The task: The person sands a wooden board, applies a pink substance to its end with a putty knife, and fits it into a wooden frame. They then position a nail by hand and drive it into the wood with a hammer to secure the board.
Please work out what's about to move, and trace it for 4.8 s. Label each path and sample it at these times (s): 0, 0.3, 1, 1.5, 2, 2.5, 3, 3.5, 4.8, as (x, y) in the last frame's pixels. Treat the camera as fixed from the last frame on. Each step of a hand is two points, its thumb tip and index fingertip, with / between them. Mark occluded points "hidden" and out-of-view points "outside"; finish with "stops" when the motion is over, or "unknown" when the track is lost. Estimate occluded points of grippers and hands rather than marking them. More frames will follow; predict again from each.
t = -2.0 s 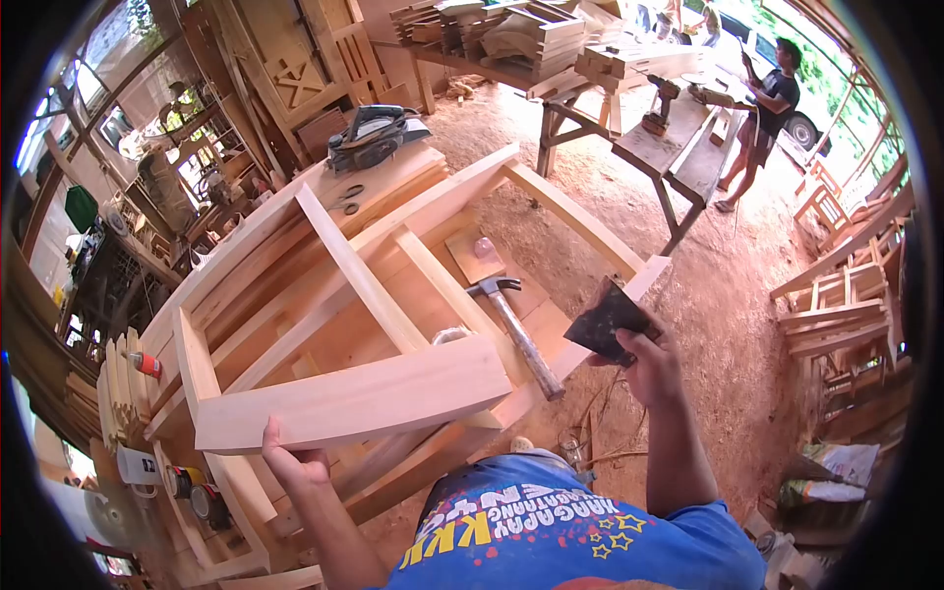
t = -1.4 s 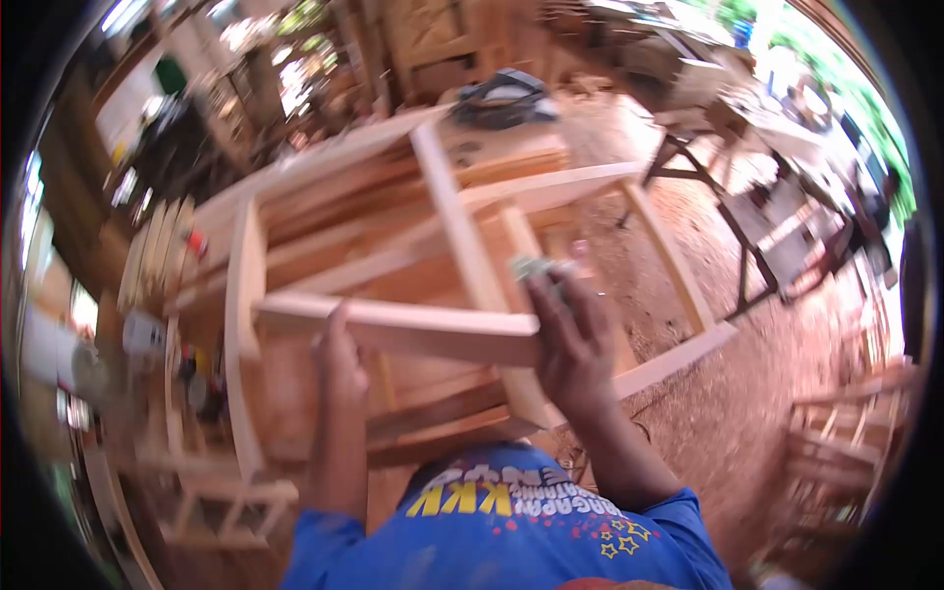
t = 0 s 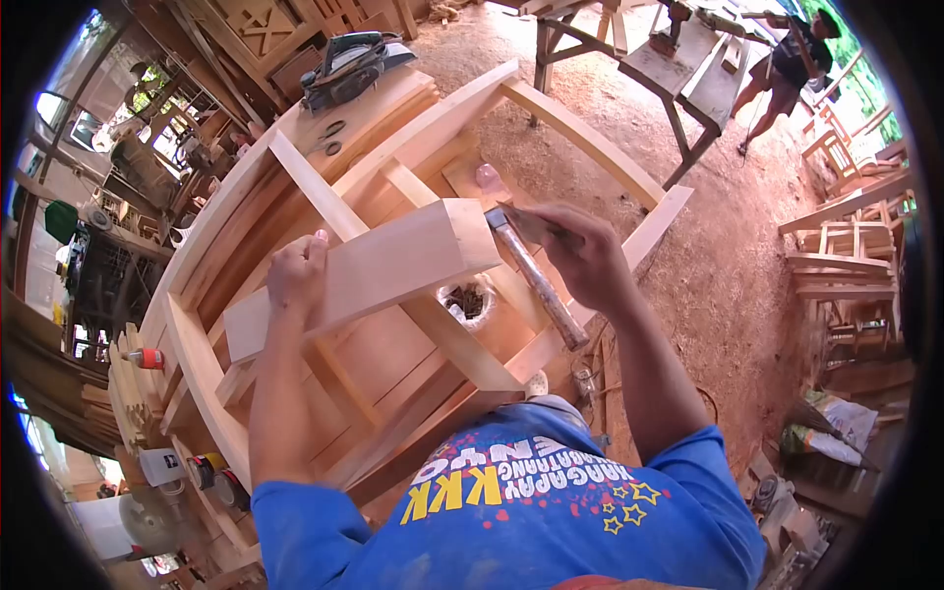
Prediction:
wooden board with mitered ends: (366, 274) (369, 273) (374, 275) (375, 275) (362, 266) (334, 264) (324, 263) (359, 277) (380, 283)
dark wide putty knife: (534, 224) (477, 203) (484, 240) (494, 262) (546, 271) (587, 381) (617, 400) (621, 427) (504, 167)
left hand: (323, 233)/(321, 252) (327, 231)/(324, 252) (327, 232)/(322, 252) (327, 232)/(320, 253) (322, 229)/(317, 249) (326, 241)/(323, 253) (303, 248)/(305, 253) (327, 244)/(327, 245) (311, 236)/(310, 249)
right hand: (548, 236)/(528, 215) (505, 212)/(481, 197) (505, 249)/(471, 230) (524, 273)/(485, 256) (558, 289)/(535, 269) (587, 402)/(584, 377) (616, 417)/(615, 399) (621, 429)/(631, 393) (519, 169)/(506, 172)

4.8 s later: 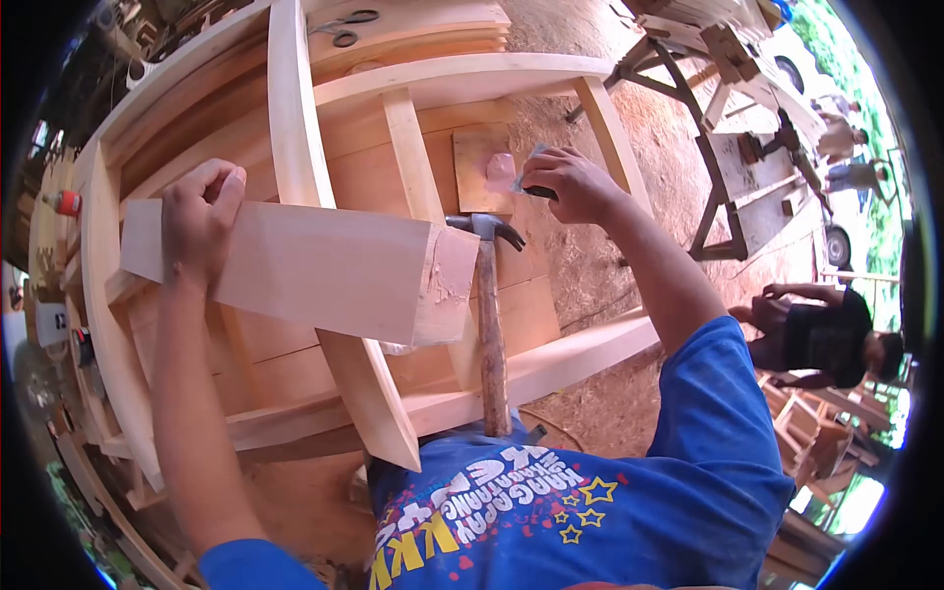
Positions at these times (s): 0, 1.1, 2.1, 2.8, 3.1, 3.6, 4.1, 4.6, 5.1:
wooden board with mitered ends: (302, 268) (310, 275) (297, 217) (362, 241) (357, 229) (296, 229) (289, 224) (362, 192) (410, 175)
dark wide putty knife: (531, 180) (514, 182) (555, 489) (483, 553) (499, 575) outside stops
left hand: (236, 169)/(233, 182) (235, 172)/(233, 185) (269, 169)/(278, 187) (395, 240)/(378, 224) (353, 222)/(340, 208) (251, 178)/(249, 170) (240, 162)/(236, 169) (359, 182)/(351, 148) (403, 173)/(399, 118)
right hand: (547, 193)/(530, 187) (544, 183)/(523, 183) (562, 506)/(578, 455) (479, 568)/(506, 536) (491, 587)/(517, 562) outside/(520, 585) outside/(521, 586) stops

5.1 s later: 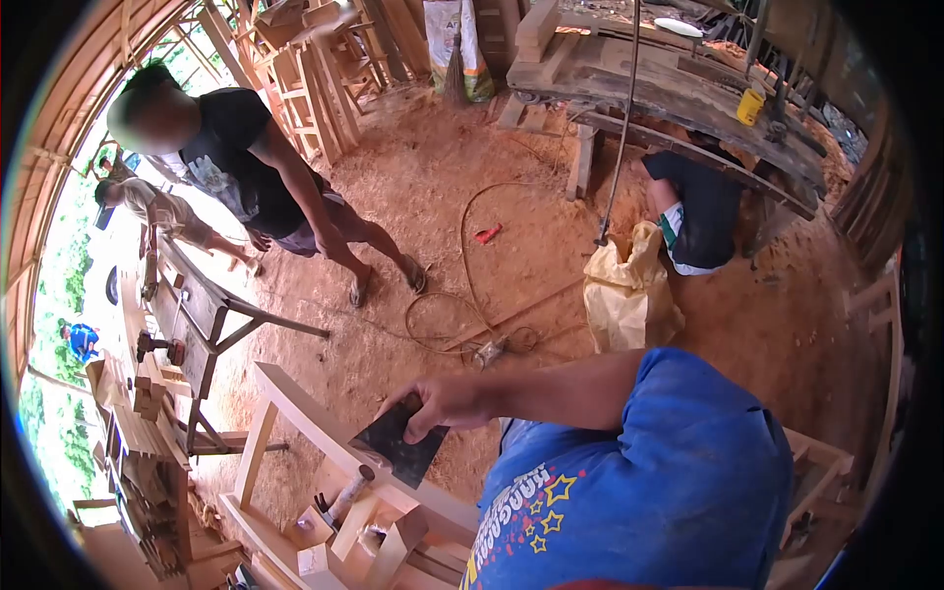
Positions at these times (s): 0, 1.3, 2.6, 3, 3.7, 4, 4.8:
wooden board with mitered ends: (325, 572) outside stops
dark wide putty knife: (401, 441) (288, 556) (319, 557) (288, 560) (313, 562) (322, 560) (291, 541)
left hand: (320, 579)/(309, 588) outside stops
right hand: (413, 444)/(374, 432) (287, 552)/(286, 559) (320, 543)/(313, 558) (290, 543)/(288, 559) (309, 548)/(309, 565) (319, 545)/(318, 563) (293, 535)/(289, 549)

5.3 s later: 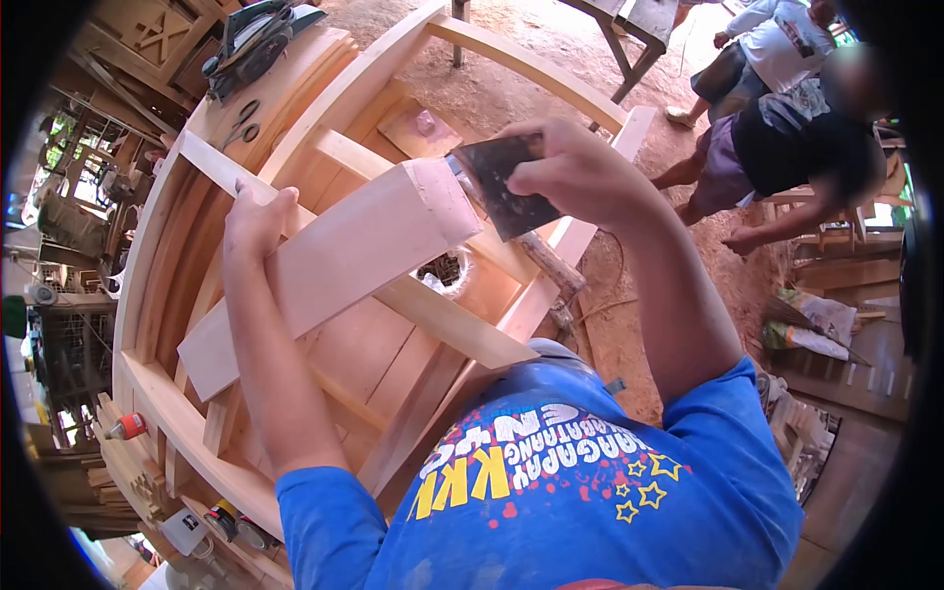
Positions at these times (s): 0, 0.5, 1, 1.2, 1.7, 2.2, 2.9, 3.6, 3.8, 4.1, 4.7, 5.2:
wooden board with mitered ends: (332, 265) (323, 272) (331, 264) (310, 230) (374, 163) (318, 244) (326, 262) (320, 262) (315, 263) (322, 263) (335, 267) (308, 281)
dark wide putty knife: (506, 184) (436, 198) (465, 262) (591, 330) (661, 406) (646, 367) (460, 260) (455, 239) (444, 304) (588, 154) (393, 109) (388, 137)
left hand: (290, 195)/(234, 181) (285, 197)/(239, 193) (289, 192)/(252, 195) (291, 177)/(297, 183) (422, 159)/(388, 142) (313, 190)/(278, 178) (291, 196)/(239, 173) (289, 198)/(239, 171) (290, 198)/(235, 175) (288, 195)/(239, 171) (265, 226)/(244, 225) (271, 245)/(271, 261)
right hand: (517, 186)/(488, 163) (438, 199)/(437, 184) (491, 283)/(471, 261) (601, 359)/(576, 326) (645, 426)/(641, 403) (645, 388)/(639, 349) (480, 295)/(460, 260) (472, 290)/(462, 263) (470, 323)/(442, 291) (603, 166)/(603, 131) (397, 98)/(391, 99) (383, 124)/(359, 132)

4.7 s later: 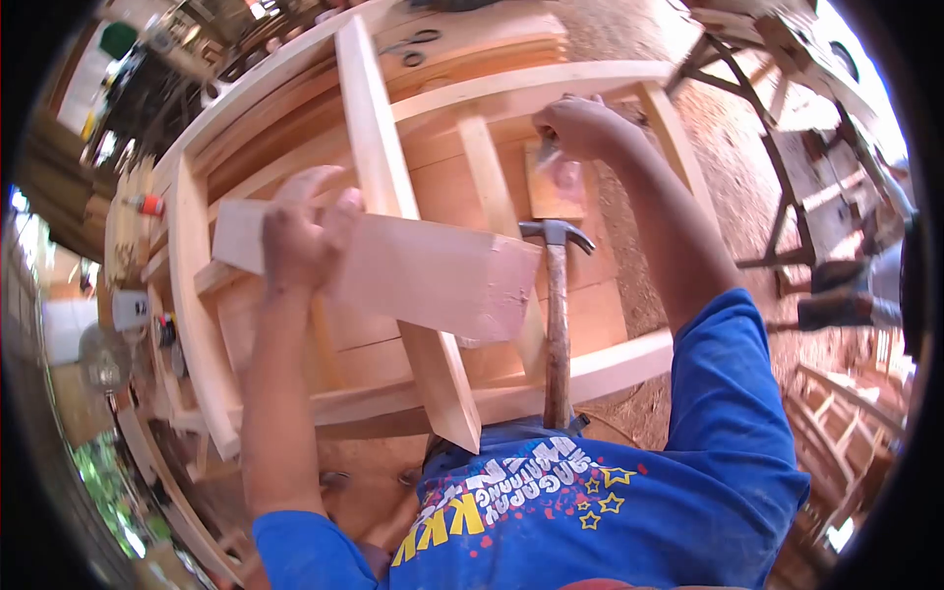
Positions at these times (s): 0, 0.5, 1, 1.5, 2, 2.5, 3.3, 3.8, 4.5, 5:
wooden board with mitered ends: (381, 268) (342, 264) (312, 277) (255, 276) (260, 251) (234, 412) (323, 514) (318, 477) (288, 460) (277, 454)
dark wide putty knife: (547, 147) (530, 158) (537, 152) stops
left hand: (345, 190)/(331, 169) (341, 206)/(336, 213) (317, 216)/(312, 210) (290, 363)/(279, 330) (308, 417)/(306, 398) (281, 476)/(272, 426) (284, 508)/(300, 479) (278, 477)/(302, 458) (287, 455)/(299, 446) (287, 454)/(304, 443)
right hand: (559, 140)/(553, 136) (534, 143)/(509, 133) (586, 140)/(565, 109) (347, 360)/(310, 294) (315, 281)/(260, 227) (296, 482)/(229, 414) (333, 515)/(322, 502) (328, 486)/(314, 475) (319, 462)/(303, 446) (316, 463)/(294, 442)

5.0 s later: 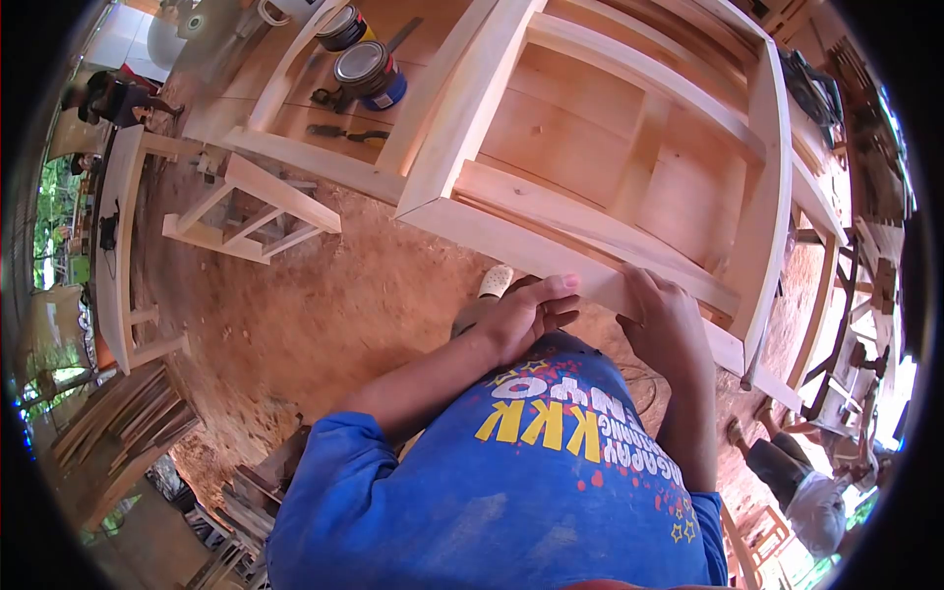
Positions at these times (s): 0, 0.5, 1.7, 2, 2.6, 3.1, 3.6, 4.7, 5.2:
wooden board with mitered ends: (578, 273) (585, 282) (583, 265) (586, 258) (603, 285) (616, 290) (643, 306) stops
left hand: (565, 280)/(575, 279) (422, 235)/(400, 201) (424, 202)/(419, 124) (409, 190)/(423, 145) (433, 221)/(441, 173) (468, 208)/(507, 146) (701, 320)/(696, 308) (782, 317)/(784, 311) (777, 310)/(780, 302)
right hand: (631, 314)/(628, 274) (747, 282)/(768, 264) (724, 329)/(768, 291) (702, 357)/(719, 312) (717, 362)/(761, 317) (706, 357)/(721, 343) (732, 371)/(736, 354) (742, 271)/(743, 263) (743, 277)/(745, 265)

